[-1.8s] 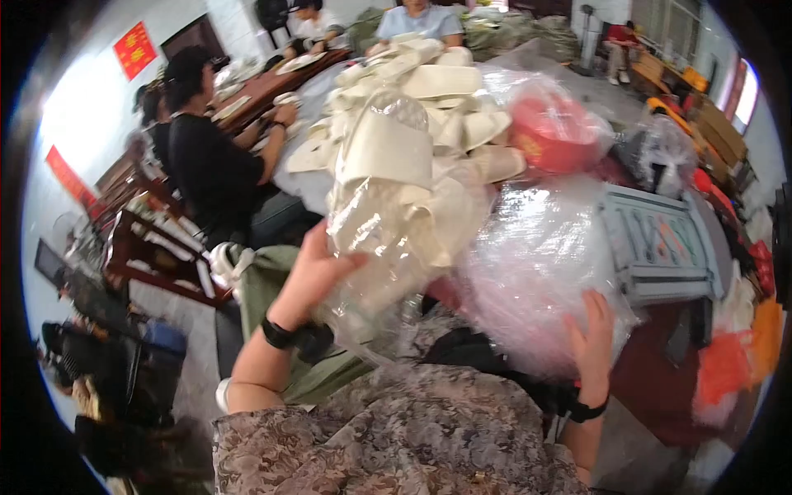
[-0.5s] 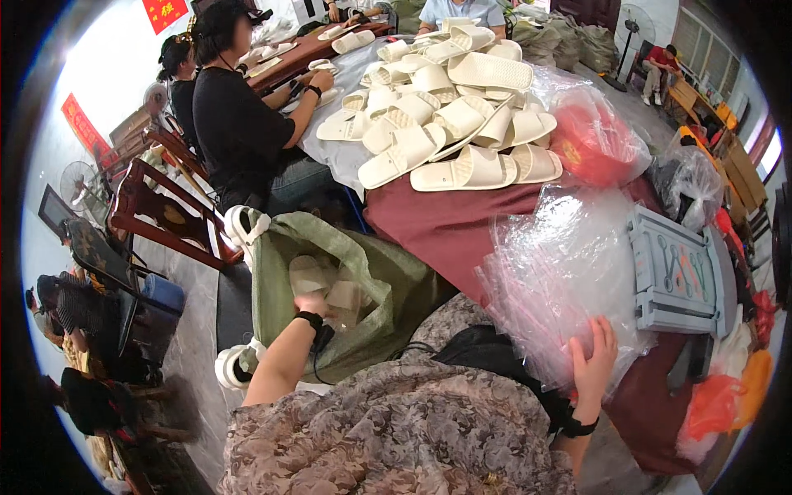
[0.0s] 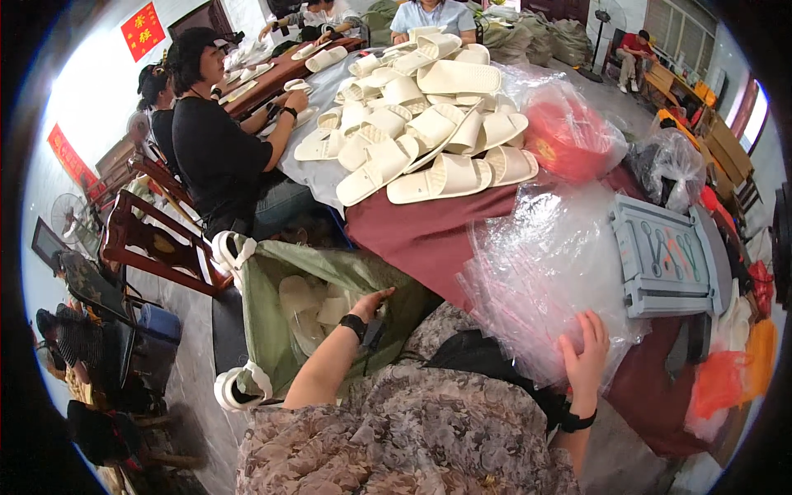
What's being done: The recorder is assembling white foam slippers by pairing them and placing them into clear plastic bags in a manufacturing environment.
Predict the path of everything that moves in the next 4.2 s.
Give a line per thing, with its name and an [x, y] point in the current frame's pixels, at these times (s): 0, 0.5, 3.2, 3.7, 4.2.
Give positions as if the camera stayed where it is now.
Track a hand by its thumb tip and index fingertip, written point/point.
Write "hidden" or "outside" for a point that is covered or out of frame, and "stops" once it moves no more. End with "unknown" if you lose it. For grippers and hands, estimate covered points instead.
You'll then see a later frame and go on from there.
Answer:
green woven sack: [324, 309] [335, 315] [325, 289] stops
left hand: [385, 294]/[389, 289] [292, 230]/[299, 235] unknown

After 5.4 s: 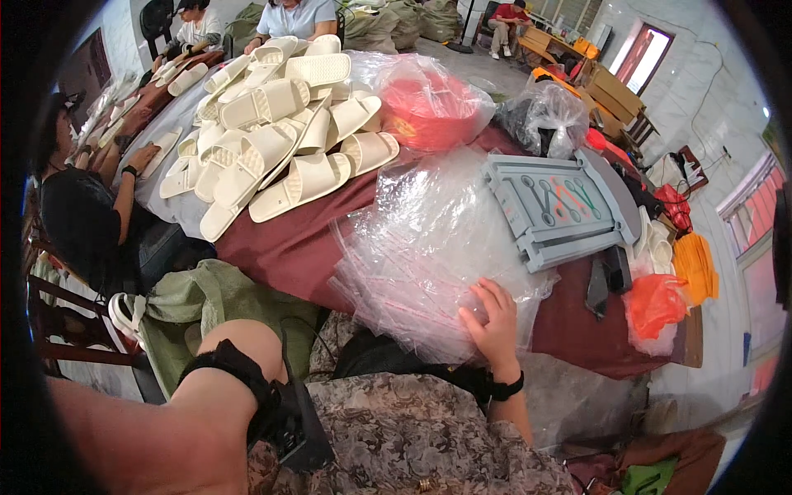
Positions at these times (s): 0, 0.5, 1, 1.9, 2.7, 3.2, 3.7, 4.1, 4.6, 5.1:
white foam slipper: hidden hidden hidden [375, 116] [527, 275] [505, 243] [513, 246] [484, 248] [477, 220] [562, 291]
white foam slipper: hidden hidden hidden hidden [465, 244] [465, 244] [465, 244] [465, 244] [439, 238] [550, 305]
clear plastic bag: hidden hidden hidden hidden hidden hidden hidden hidden [409, 262] [443, 257]
right hand: [467, 312]/[477, 290] [465, 312]/[477, 290] [460, 311]/[471, 288] [466, 315]/[479, 290] [524, 287]/[528, 273] [517, 253]/[529, 226] [530, 252]/[539, 227] [488, 253]/[503, 236] [451, 221]/[464, 229] [568, 296]/[562, 288]

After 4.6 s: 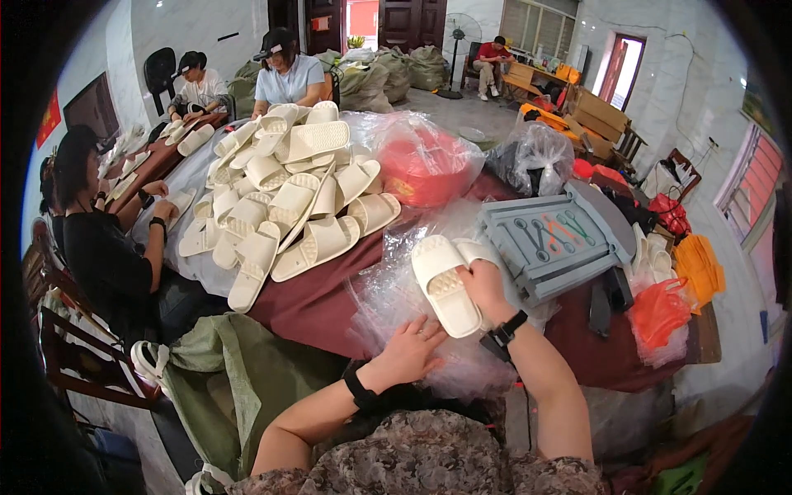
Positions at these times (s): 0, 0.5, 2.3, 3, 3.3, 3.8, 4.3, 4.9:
white foam slipper: [480, 266] [564, 319] [555, 335] [537, 331] [506, 345] [503, 343] [484, 312] [462, 280]
white foam slipper: [445, 286] [551, 333] [532, 349] [494, 359] [480, 385] [475, 382] [447, 339] [420, 293]
clear plastic bag: [421, 309] [452, 303] [440, 294] [426, 276] [437, 284] [439, 290] [443, 292] [443, 297]
left hand: [440, 360]/[446, 329] [445, 279]/[407, 263] [424, 366]/[443, 344] [426, 329]/[441, 300] [433, 333]/[445, 307] [436, 316]/[439, 311] [472, 335]/[479, 329] [438, 357]/[444, 346]
right hand: [456, 269]/[468, 275] [570, 323]/[564, 317] [552, 339]/[555, 324] [518, 354]/[522, 339] [501, 378]/[500, 362] [493, 374]/[498, 364] [464, 332]/[470, 326] [448, 333]/[452, 301]

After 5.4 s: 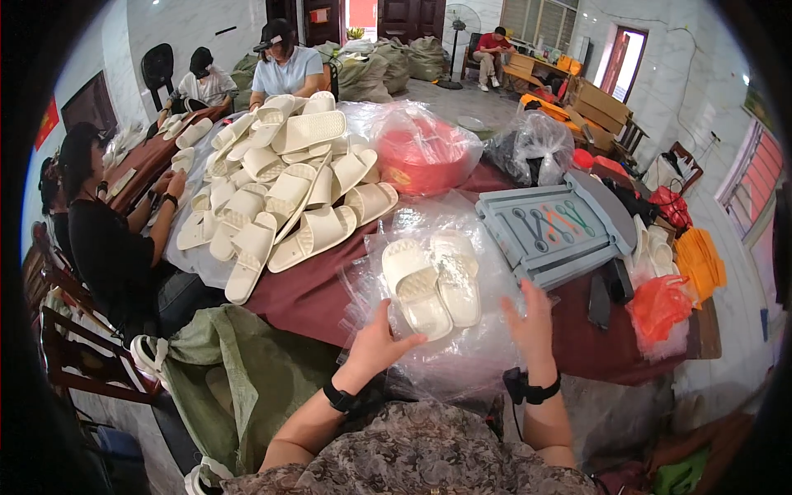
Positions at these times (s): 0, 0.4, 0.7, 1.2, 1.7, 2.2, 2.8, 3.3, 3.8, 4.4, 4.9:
white foam slipper: [457, 278] [450, 280] [448, 284] [434, 269] [147, 278] [225, 372] hidden hidden hidden hidden hidden
white foam slipper: [417, 290] [414, 288] [412, 299] [383, 282] [136, 279] [222, 381] hidden hidden hidden hidden hidden
clear plastic bag: [439, 297] [431, 304] [430, 315] [408, 304] [145, 308] [226, 389] hidden hidden hidden hidden hidden
left hand: [420, 337]/[385, 300] [396, 329]/[388, 308] [390, 316]/[412, 316] [413, 343]/[418, 326] [139, 353]/[116, 325] [216, 381]/[214, 376] [209, 361]/[202, 362] [273, 284]/[243, 274] [271, 281]/[249, 267] [269, 282]/[247, 268] [264, 286]/[249, 269]
right hand: [502, 302]/[523, 281] [465, 326]/[481, 294] [457, 317]/[457, 301] [441, 374]/[430, 322] [488, 324]/[487, 311] [479, 327]/[477, 319] [475, 330]/[472, 323] [471, 342]/[471, 336] stops

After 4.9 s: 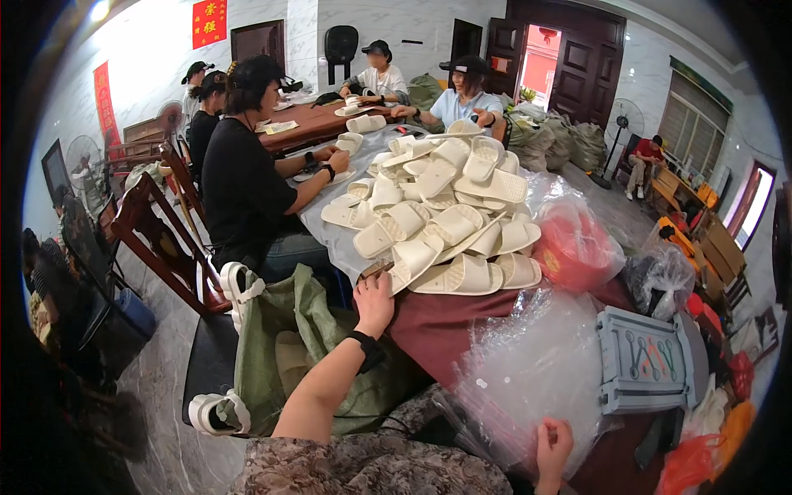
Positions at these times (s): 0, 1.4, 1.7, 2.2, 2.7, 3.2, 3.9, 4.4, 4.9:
white foam slipper: [411, 262] [566, 409] [555, 415] [576, 405] [568, 389] [573, 377] [581, 365] [593, 383] [583, 385]
white foam slipper: hidden [541, 340] [541, 340] [528, 350] [534, 365] [537, 368] [543, 368] [566, 399] [546, 404]
left hand: [389, 293]/[384, 272] [522, 435]/[541, 409] [519, 333]/[515, 311] [520, 344]/[511, 336] [518, 392]/[515, 360] [525, 405]/[522, 364] [515, 414]/[520, 369] [506, 432]/[534, 398] [504, 430]/[527, 397]
right hand: [543, 428]/[546, 424] [554, 423]/[578, 401] [559, 426]/[580, 403] [585, 417]/[608, 396] [577, 402]/[592, 388] [545, 382]/[571, 366] [561, 362]/[571, 359] [589, 391]/[599, 382] [563, 406]/[573, 395]

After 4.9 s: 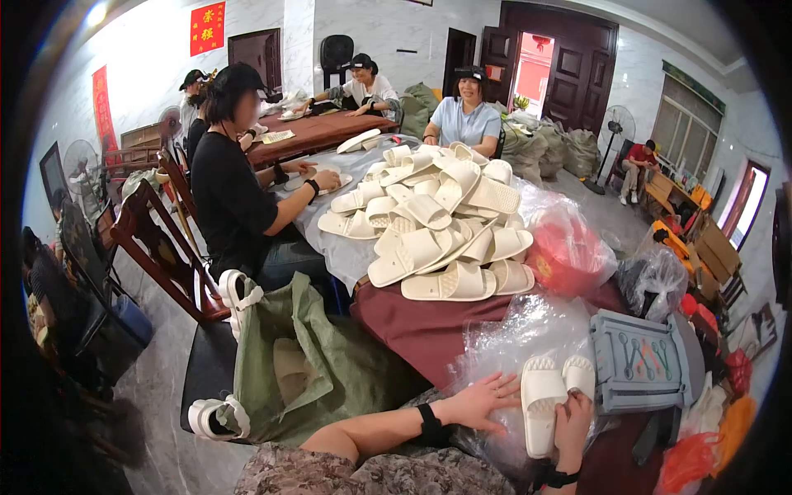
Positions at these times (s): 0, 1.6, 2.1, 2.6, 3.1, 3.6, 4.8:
white foam slipper: [578, 386] [579, 389] [576, 388] [620, 406] [584, 401] [578, 425] [562, 418]
white foam slipper: [542, 406] [540, 405] [536, 406] [591, 418] [542, 412] [536, 448] [520, 436]
clear plastic bag: [520, 369] [520, 369] [520, 369] [519, 369] [529, 354] [524, 360] [535, 358]
left hand: [501, 431]/[523, 399] [500, 429]/[521, 397] [499, 435]/[521, 401] [491, 404]/[503, 364] [499, 396]/[516, 372] [510, 407]/[529, 383] [527, 402]/[543, 384]
right hand: [560, 407]/[569, 396] [559, 408]/[567, 396] [552, 402]/[565, 396] [612, 417]/[618, 406] [562, 411]/[567, 413] [563, 449]/[567, 438] [536, 430]/[545, 429]

